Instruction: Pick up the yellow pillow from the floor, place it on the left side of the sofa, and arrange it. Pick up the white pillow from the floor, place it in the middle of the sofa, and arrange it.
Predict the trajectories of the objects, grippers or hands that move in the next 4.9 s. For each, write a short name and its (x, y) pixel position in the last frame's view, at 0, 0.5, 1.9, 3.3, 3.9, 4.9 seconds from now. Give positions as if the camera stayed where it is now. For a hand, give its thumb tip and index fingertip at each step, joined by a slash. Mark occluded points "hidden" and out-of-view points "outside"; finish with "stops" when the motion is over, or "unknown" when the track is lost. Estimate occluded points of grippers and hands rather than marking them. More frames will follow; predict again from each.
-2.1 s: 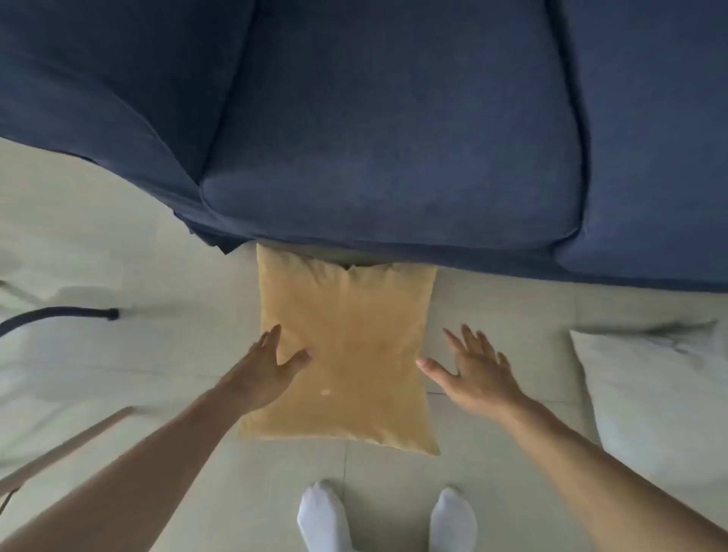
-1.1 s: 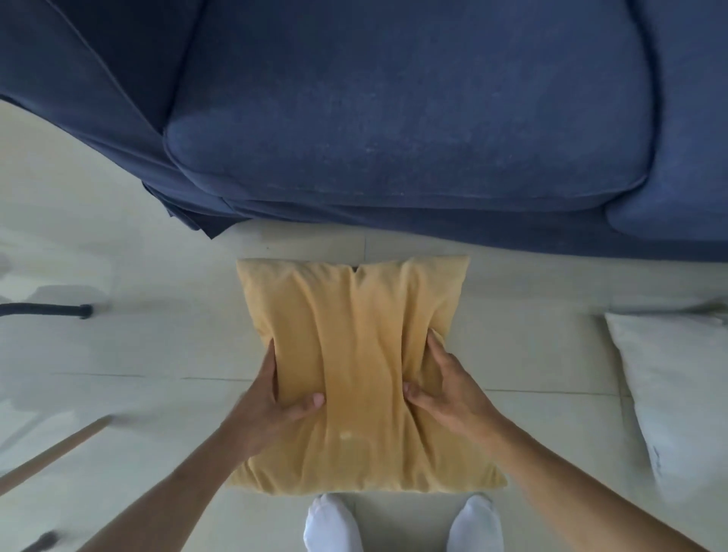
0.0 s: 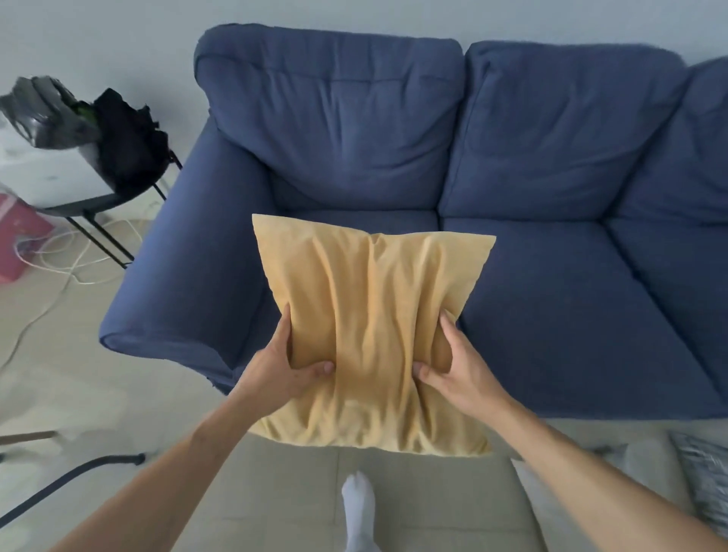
yellow pillow: (371, 339) (357, 200) (336, 188) stops
white pillow: (574, 501) (574, 501) (574, 501) (574, 501) (600, 533) outside
left hand: (337, 365)/(289, 297) (331, 208)/(294, 165) (420, 251)/(390, 213) outside/(558, 498) outside/(560, 495) outside/(691, 442)
right hand: (410, 361)/(440, 301) (385, 217)/(399, 172) (486, 262)/(504, 235) (655, 549)/(659, 501) (642, 546)/(640, 497) outside

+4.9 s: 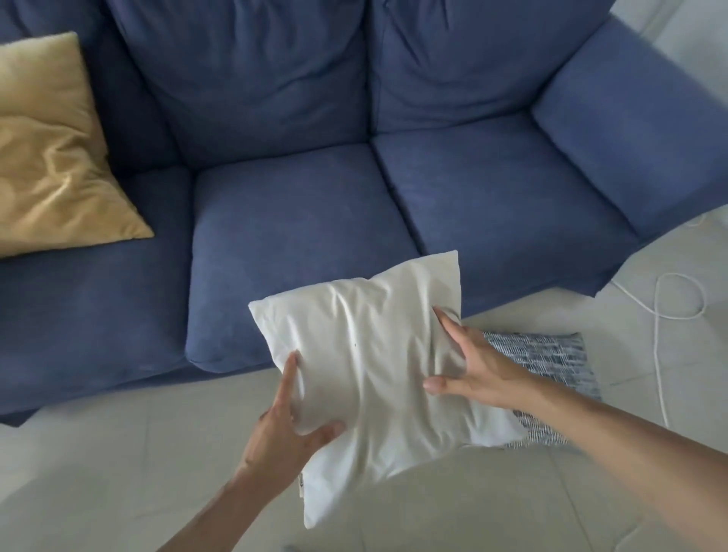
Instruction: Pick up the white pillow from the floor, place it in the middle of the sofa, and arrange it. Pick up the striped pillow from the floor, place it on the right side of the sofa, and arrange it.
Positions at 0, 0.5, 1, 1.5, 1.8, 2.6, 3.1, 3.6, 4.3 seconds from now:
white pillow: (375, 370) (313, 233) (264, 133) (261, 104) (281, 111) stops
black and white striped pillow: (546, 376) (546, 376) (546, 376) (546, 376) (546, 376) (546, 376) (546, 376) (546, 376) (541, 390)
left hand: (345, 424)/(293, 350) (274, 265)/(220, 195) (225, 162)/(179, 95) (223, 132)/(187, 74) (228, 130)/(187, 82) (385, 196)/(349, 145) (559, 269)/(523, 216) (578, 366)/(546, 318) (526, 405)/(504, 359)
right hand: (422, 387)/(435, 305) (360, 236)/(375, 158) (309, 143)/(316, 77) (299, 117)/(303, 70) (301, 118)/(316, 83) (429, 173)/(452, 142) (565, 265)/(580, 238) (590, 362)/(604, 340) (555, 400)/(576, 366)

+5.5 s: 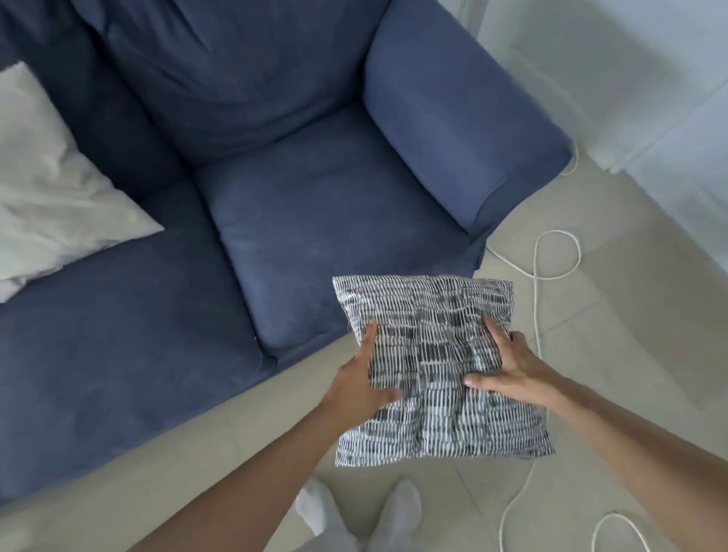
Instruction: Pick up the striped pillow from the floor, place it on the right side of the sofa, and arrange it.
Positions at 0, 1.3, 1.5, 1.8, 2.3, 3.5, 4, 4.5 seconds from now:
black and white striped pillow: (435, 366) (249, 74) (255, 87) (259, 94) (259, 76) (261, 92) stops
left hand: (407, 393)/(375, 317) (233, 133)/(183, 65) (235, 139)/(188, 78) (238, 136)/(196, 86) (223, 74)/(165, 43) (242, 67)/(232, 33) (196, 78)/(168, 62) (231, 125)/(212, 103)
right hand: (463, 383)/(483, 311) (310, 96)/(288, 22) (314, 108)/(292, 41) (318, 112)/(299, 46) (283, 46)/outside (257, 74)/(242, 39) (293, 42)/(302, 12) (307, 106)/(309, 77)

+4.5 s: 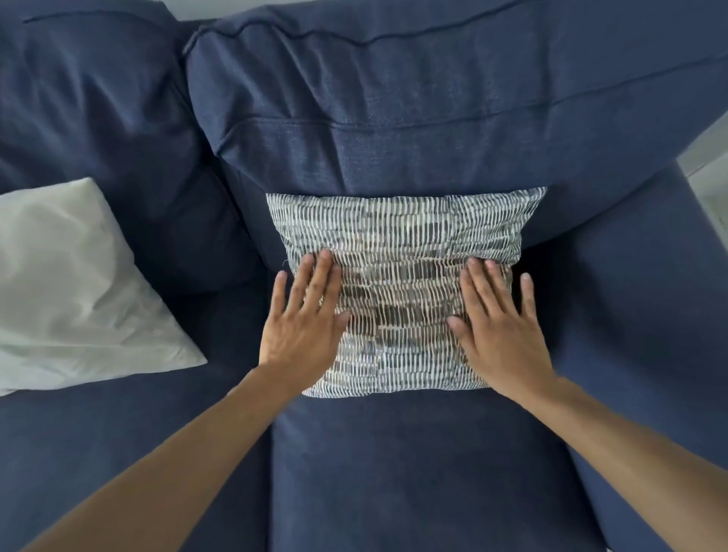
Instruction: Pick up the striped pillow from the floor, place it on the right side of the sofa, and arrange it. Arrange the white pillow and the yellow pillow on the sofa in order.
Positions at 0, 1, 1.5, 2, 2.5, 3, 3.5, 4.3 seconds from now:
black and white striped pillow: (400, 294) (400, 294) (400, 294) (407, 301) (407, 282) stops
left hand: (342, 308)/(328, 264) (355, 414)/(362, 370) (398, 273)/(395, 226) (310, 233)/(301, 214) (291, 194)/(297, 193) (403, 253)/(409, 209) (341, 239)/(310, 192) (22, 409)/(5, 331)
right hand: (457, 315)/(475, 270) (455, 398)/(455, 353) (414, 270)/(424, 218) (485, 223)/(476, 203) (506, 191)/(496, 182) (420, 265)/(419, 216) (464, 236)/(492, 184) (142, 371)/(208, 285)

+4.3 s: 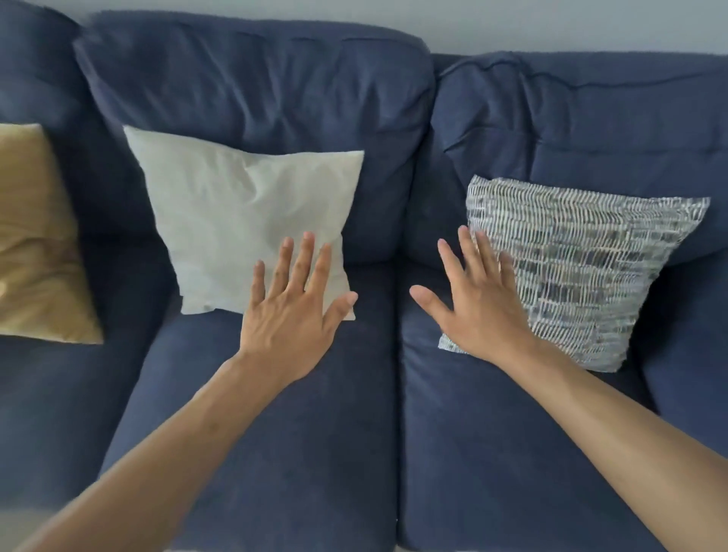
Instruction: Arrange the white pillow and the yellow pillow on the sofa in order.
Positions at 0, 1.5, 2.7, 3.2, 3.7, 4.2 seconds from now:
left hand: (348, 292)/(323, 241) (162, 158)/(147, 127) (184, 207)/(173, 182) (211, 242)/(194, 222) (193, 190)/(194, 159) (164, 153)/(165, 130)
right hand: (417, 285)/(446, 238) (293, 170)/(316, 144) (275, 220)/(302, 194) (248, 242)/(276, 217) (245, 199)/(257, 171) (314, 168)/(323, 152)

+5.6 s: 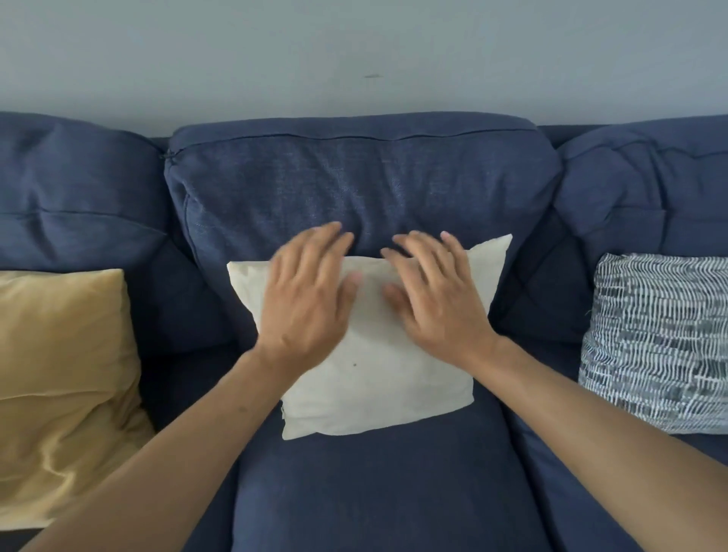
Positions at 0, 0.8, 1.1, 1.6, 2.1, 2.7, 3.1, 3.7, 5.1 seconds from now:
yellow pillow: (59, 387) (59, 387) (59, 387) (59, 387) (59, 387) outside outside outside outside
left hand: (348, 267)/(339, 236) (196, 344)/(167, 287) outside outside outside outside outside outside outside
right hand: (394, 278)/(396, 250) (334, 315)/(359, 263) (162, 360)/(213, 299) outside outside (26, 294)/(60, 285) outside outside outside

